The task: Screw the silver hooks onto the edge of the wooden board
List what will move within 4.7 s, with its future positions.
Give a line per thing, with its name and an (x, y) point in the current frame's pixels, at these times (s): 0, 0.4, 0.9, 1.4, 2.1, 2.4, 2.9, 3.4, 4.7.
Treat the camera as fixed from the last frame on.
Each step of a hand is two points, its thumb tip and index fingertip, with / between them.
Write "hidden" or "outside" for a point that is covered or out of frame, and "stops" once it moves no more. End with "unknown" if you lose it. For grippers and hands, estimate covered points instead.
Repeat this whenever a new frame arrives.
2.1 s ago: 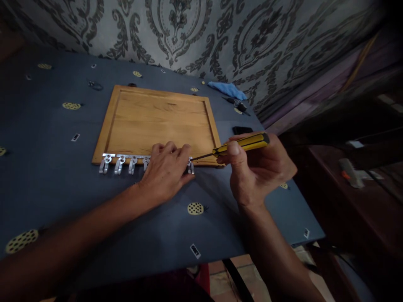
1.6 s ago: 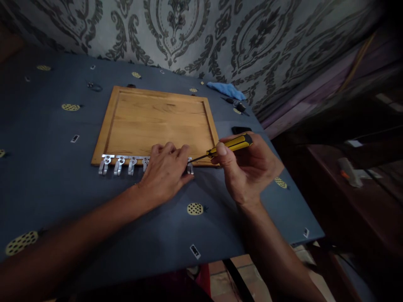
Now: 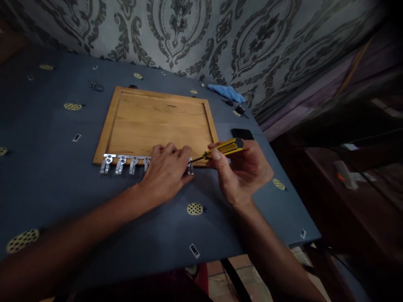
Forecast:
yellow and black screwdriver: (220, 150) (228, 145) (224, 145) stops
left hand: (190, 174)/(189, 159) (190, 175)/(188, 159) (190, 175)/(188, 158) (189, 175)/(187, 156) (177, 175)/(173, 152) (171, 180)/(165, 158) (171, 178)/(165, 161) (173, 178)/(166, 160) (192, 174)/(192, 155)
right hand: (210, 152)/(217, 150) (220, 143)/(227, 146) (215, 144)/(221, 150) (213, 142)/(219, 150) stops

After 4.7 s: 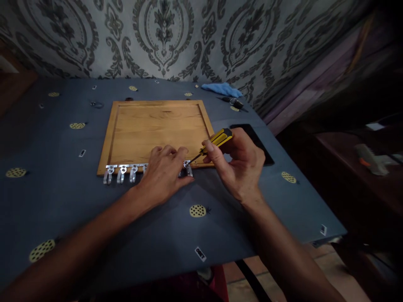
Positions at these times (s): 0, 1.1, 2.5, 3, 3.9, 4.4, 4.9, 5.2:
yellow and black screwdriver: (213, 143) (215, 146) (210, 151) (209, 151) (211, 150) (215, 152) (219, 147) (216, 147)
right hand: (202, 143)/(213, 150) (206, 146)/(211, 145) (199, 154)/(205, 152) (199, 156)/(201, 161) (194, 154)/(207, 159) (202, 151)/(209, 152) (206, 146)/(210, 150) (203, 147)/(207, 149)

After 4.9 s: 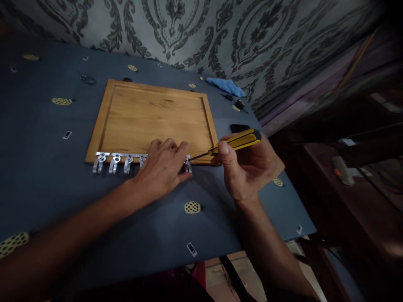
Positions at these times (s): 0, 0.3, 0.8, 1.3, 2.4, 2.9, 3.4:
yellow and black screwdriver: (229, 144) (225, 144) (220, 146) (224, 148) (236, 134) (192, 130) (173, 114)
left hand: (189, 171)/(186, 155) (189, 172)/(186, 155) (189, 172)/(187, 154) (188, 172)/(186, 154) (184, 165)/(181, 143) (98, 116)/(92, 109) (76, 116)/(73, 113)
right hand: (216, 142)/(217, 147) (212, 143)/(214, 146) (204, 148)/(212, 153) (210, 145)/(217, 152) (229, 127)/(229, 130) (195, 120)/(198, 125) (177, 113)/(183, 107)

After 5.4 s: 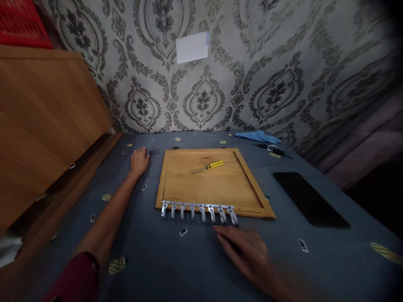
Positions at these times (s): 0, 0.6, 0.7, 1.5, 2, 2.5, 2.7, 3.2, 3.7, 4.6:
silver metal hook: (153, 152) (152, 152) (151, 152) (169, 197) (176, 218) (195, 212) (198, 213) (257, 208) (252, 220) (247, 217)
right hand: (223, 236)/(214, 231) (223, 234)/(213, 229) (222, 234)/(212, 229) (194, 229)/(187, 212) (180, 229)/(179, 227) (194, 228)/(200, 226) (197, 227)/(203, 226) (259, 222)/(259, 221) (250, 224)/(252, 229) (243, 221)/(249, 230)

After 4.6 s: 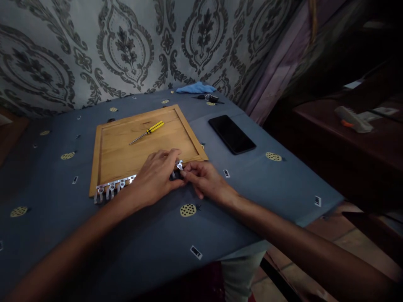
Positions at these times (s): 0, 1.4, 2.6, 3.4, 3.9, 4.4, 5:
right hand: (178, 172)/(184, 178) (191, 175)/(179, 169) (194, 176)/(182, 173) (195, 174)/(183, 173) (196, 175)/(182, 172) (203, 161)/(191, 160) (203, 161)/(191, 161)

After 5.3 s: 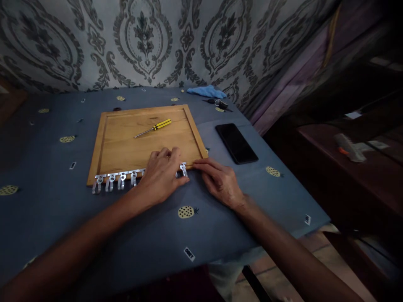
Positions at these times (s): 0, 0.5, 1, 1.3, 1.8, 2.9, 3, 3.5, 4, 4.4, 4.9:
right hand: (203, 170)/(190, 168) (201, 173)/(188, 167) (199, 176)/(185, 168) (198, 179)/(183, 170) (196, 177)/(183, 172) (196, 176)/(181, 171) (195, 176)/(181, 171) (195, 176)/(182, 171) (196, 176)/(181, 171) (199, 175)/(184, 170) (220, 151)/(210, 153)

